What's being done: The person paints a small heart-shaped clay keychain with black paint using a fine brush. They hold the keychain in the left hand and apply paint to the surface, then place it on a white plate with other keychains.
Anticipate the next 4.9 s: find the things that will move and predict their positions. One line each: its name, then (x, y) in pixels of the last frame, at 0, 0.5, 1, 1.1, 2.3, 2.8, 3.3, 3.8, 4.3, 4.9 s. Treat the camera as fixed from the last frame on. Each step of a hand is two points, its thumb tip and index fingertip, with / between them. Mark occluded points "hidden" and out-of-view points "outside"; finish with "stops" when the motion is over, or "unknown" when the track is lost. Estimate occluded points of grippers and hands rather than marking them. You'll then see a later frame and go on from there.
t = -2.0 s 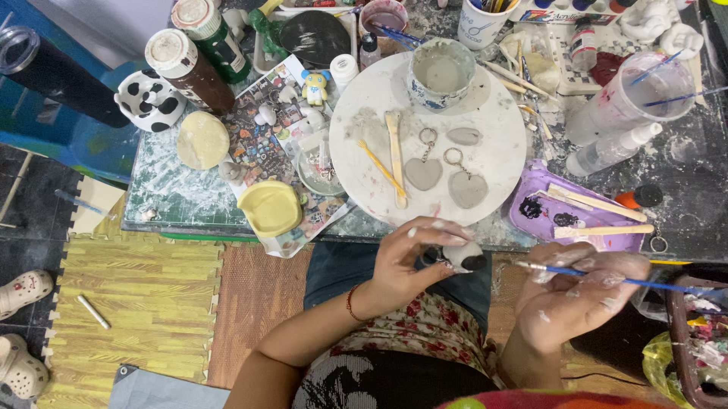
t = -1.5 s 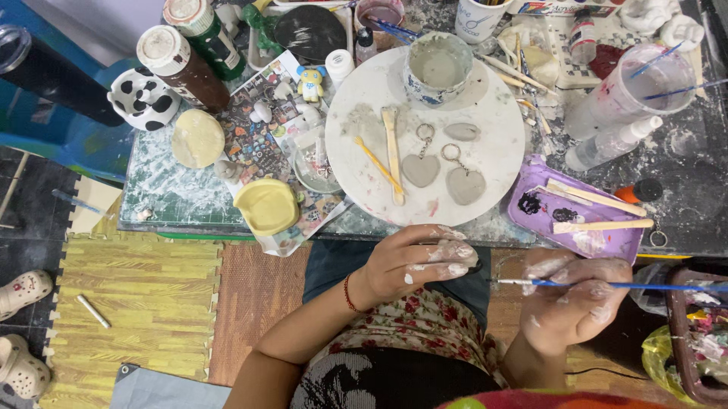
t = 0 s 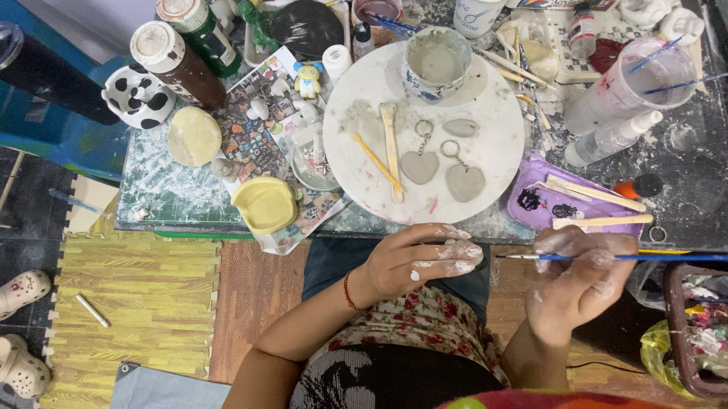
fine blue paintbrush: (609, 257) (601, 260) (668, 243) (644, 235) (589, 225) (590, 226) (587, 225) (633, 275) (616, 261) (604, 263)
small grey clay piece with black paint: (466, 257) (467, 255) (472, 240) (478, 241) (479, 230) (482, 230) (483, 223) (476, 232) stops
left hand: (450, 270)/(463, 265) (450, 267)/(460, 263) (461, 259)/(468, 231) (462, 254)/(469, 226) (466, 243)/(479, 215) (467, 243)/(485, 216) (471, 239)/(487, 206) (471, 251)/(480, 223) (463, 247)/(482, 225) (464, 246)/(482, 225)
right hand: (595, 255)/(574, 252) (586, 253)/(562, 253) (629, 222)/(633, 233) (609, 215)/(616, 223) (574, 209)/(574, 216) (576, 211)/(578, 218) (568, 211)/(567, 217) (630, 269)/(608, 262) (580, 255)/(567, 250) (568, 253)/(560, 247)

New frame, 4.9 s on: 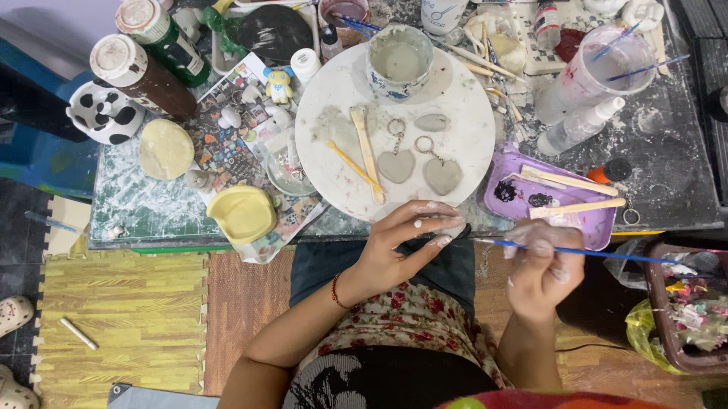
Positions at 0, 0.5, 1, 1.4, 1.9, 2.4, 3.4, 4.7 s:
fine blue paintbrush: (576, 251) (572, 255) (584, 252) (571, 235) (567, 230) (566, 227) (564, 213) (582, 233)
right hand: (541, 243)/(534, 238) (535, 249)/(531, 239) (566, 246)/(548, 240) (548, 237)/(530, 233) (541, 230)/(526, 228) (541, 225)/(527, 225) (547, 211)/(527, 221) (558, 227)/(546, 228)

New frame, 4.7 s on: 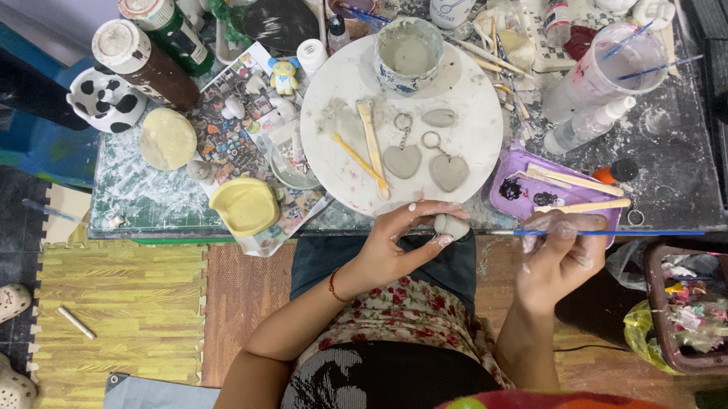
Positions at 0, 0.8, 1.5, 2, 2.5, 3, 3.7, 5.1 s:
fine blue paintbrush: (591, 233) (576, 230) (576, 223) (587, 217) (568, 221) (570, 221) (559, 208) (587, 277)
small grey clay piece with black paint: (452, 226) (453, 228) (454, 229) (453, 229) (451, 227) (451, 227) (470, 216) (468, 224)
left hand: (445, 241)/(457, 208) (447, 244)/(459, 209) (446, 246)/(459, 209) (445, 244)/(458, 209) (444, 241)/(455, 204) (444, 243)/(456, 204) (468, 231)/(471, 192) (462, 233)/(463, 189)
right hand: (567, 226)/(554, 227) (541, 224)/(534, 222) (543, 213)/(537, 216) (561, 203)/(548, 217) (549, 220)/(530, 225) (554, 217)/(535, 222) (541, 193)/(544, 201) (573, 269)/(568, 252)

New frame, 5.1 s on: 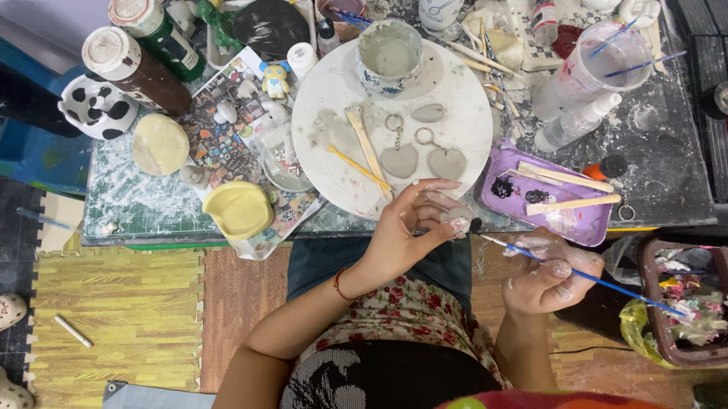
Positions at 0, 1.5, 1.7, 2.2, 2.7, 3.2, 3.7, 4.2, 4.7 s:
fine blue paintbrush: (578, 273) (584, 258) (577, 247) (574, 242) (573, 231) (561, 221) (569, 226) (568, 224) (580, 228)
right hand: (563, 265)/(559, 249) (576, 251)/(562, 244) (571, 244)/(553, 239) (562, 236)/(546, 233) (576, 226)/(553, 224) (557, 214)/(537, 219) (578, 219)/(553, 220) (564, 219)/(547, 218) (577, 227)/(559, 222)

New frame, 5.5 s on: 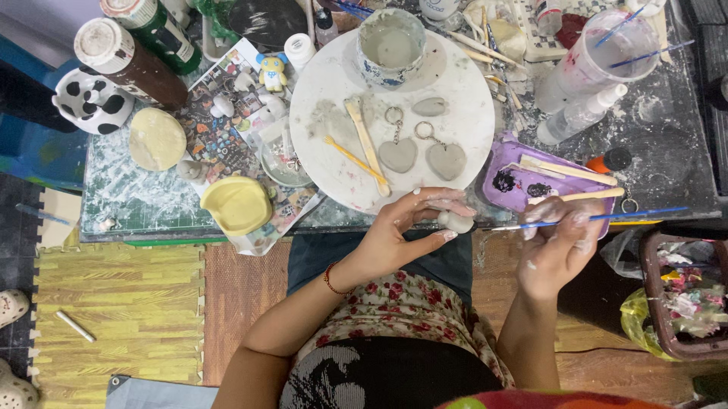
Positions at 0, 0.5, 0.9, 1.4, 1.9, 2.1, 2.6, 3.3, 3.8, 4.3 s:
fine blue paintbrush: (582, 219) (576, 215) (590, 231) (577, 221) (585, 214) (579, 208) (580, 206) (586, 204) (552, 197) (597, 316)
small grey clay piece with black paint: (456, 222) (457, 222) (455, 221) (457, 222) (456, 223) (457, 223) (457, 223) (460, 218) (457, 220) (449, 246)
left hand: (450, 239)/(460, 193) (450, 239)/(461, 194) (448, 237)/(458, 190) (450, 239)/(462, 192) (451, 241)/(464, 193) (451, 240)/(465, 192) (450, 240)/(464, 193) (452, 236)/(454, 175) (450, 238)/(451, 184) (433, 262)/(425, 250)
right hand: (580, 219)/(561, 214) (568, 209)/(548, 212) (581, 231)/(564, 227) (562, 218)/(544, 220) (573, 203)/(559, 213) (558, 201)/(552, 211) (566, 196)/(556, 209) (554, 184)/(553, 192) (534, 181)/(535, 187) (608, 291)/(613, 282)

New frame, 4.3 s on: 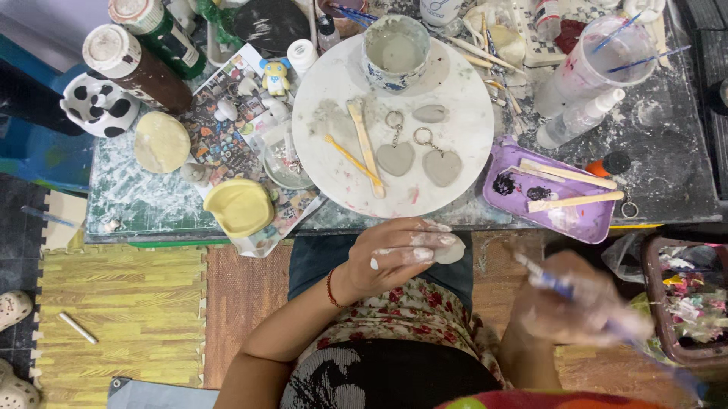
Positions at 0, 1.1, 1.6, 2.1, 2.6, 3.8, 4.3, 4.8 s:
fine blue paintbrush: (597, 318) (528, 313) (528, 314) (542, 318) (520, 315) (587, 233) (588, 228) (580, 224)
small grey clay piece with black paint: (449, 248) (449, 243) (449, 243) (440, 238) (440, 237) (443, 231) (448, 236) (449, 237)
left hand: (434, 264)/(425, 251) (435, 259)/(426, 250) (435, 257)/(424, 248) (431, 254)/(410, 221) (433, 257)/(414, 219) (439, 251)/(430, 195) (441, 255)/(435, 200) (440, 256)/(435, 204)
right hand: (607, 293)/(612, 285) (522, 309)/(523, 282) (520, 300)/(529, 283) (547, 310)/(588, 302) (505, 305)/(513, 284) (557, 232)/(553, 231) (575, 221)/(565, 226) (570, 216)/(557, 222)

